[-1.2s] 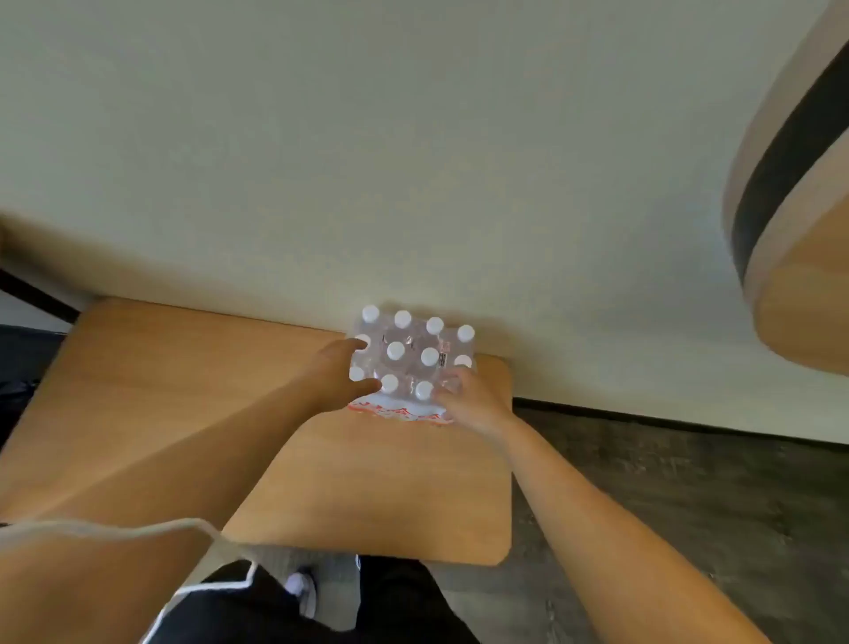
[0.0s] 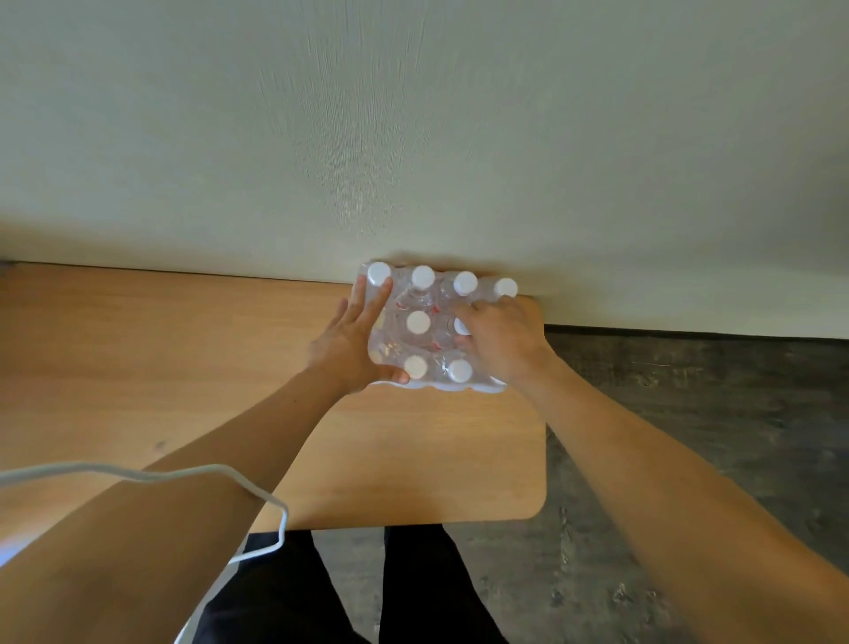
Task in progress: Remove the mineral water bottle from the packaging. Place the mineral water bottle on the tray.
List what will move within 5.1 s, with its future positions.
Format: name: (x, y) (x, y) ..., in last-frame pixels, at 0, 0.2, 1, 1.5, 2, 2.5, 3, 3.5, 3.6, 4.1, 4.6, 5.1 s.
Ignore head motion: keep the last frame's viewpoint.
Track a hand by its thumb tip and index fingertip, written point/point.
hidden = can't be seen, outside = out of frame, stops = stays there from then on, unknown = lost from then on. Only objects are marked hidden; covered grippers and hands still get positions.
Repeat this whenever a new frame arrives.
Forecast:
clear water bottle with white cap: (460, 332) (462, 329) (374, 334) (292, 360) (286, 331) (332, 321) (361, 329) (353, 333) (329, 345) outside hidden hidden
clear water bottle with white cap: (418, 331) (418, 331) (418, 331) (418, 331) (430, 327) (443, 353) (455, 334) (462, 312) (464, 315) outside outside hidden
left hand: (409, 380)/(386, 275) (409, 386)/(381, 277) (398, 395)/(377, 324) (315, 409)/(292, 362) (325, 380)/(292, 334) (369, 376)/(337, 319) (402, 381)/(359, 326) (399, 375)/(353, 334) (383, 387)/(337, 345) outside unknown
right hand: (455, 328)/(448, 291) (465, 323)/(465, 303) (429, 205)/(456, 274) (403, 334)/(404, 307) (426, 329)/(432, 304) (482, 348)/(488, 319) (427, 355)/(466, 294) (430, 348)/(440, 303) (432, 352)/(436, 302) outside unknown

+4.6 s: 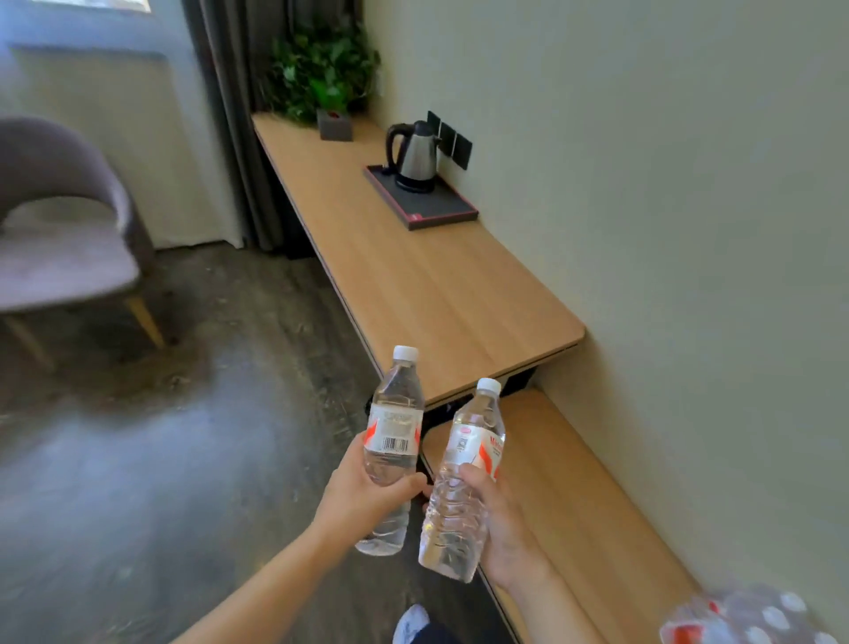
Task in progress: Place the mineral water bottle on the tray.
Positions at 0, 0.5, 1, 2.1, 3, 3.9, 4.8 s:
clear water bottle with white cap: (391, 449) (282, 281) (274, 195) (378, 153) (446, 167) (434, 148) (439, 149)
clear water bottle with white cap: (463, 481) (337, 323) (319, 224) (383, 174) (456, 173) (441, 154) (446, 156)
left hand: (424, 480)/(395, 435) (307, 300)/(288, 279) (290, 206)/(282, 196) (376, 160)/(380, 161) (439, 179)/(445, 166) (446, 136)/(458, 136) (456, 135)/(463, 134)
right hand: (450, 476)/(448, 470) (324, 313)/(339, 313) (307, 209)/(322, 223) (377, 161)/(391, 179) (445, 172)/(469, 169) (453, 147)/(455, 139) (461, 147)/(465, 142)

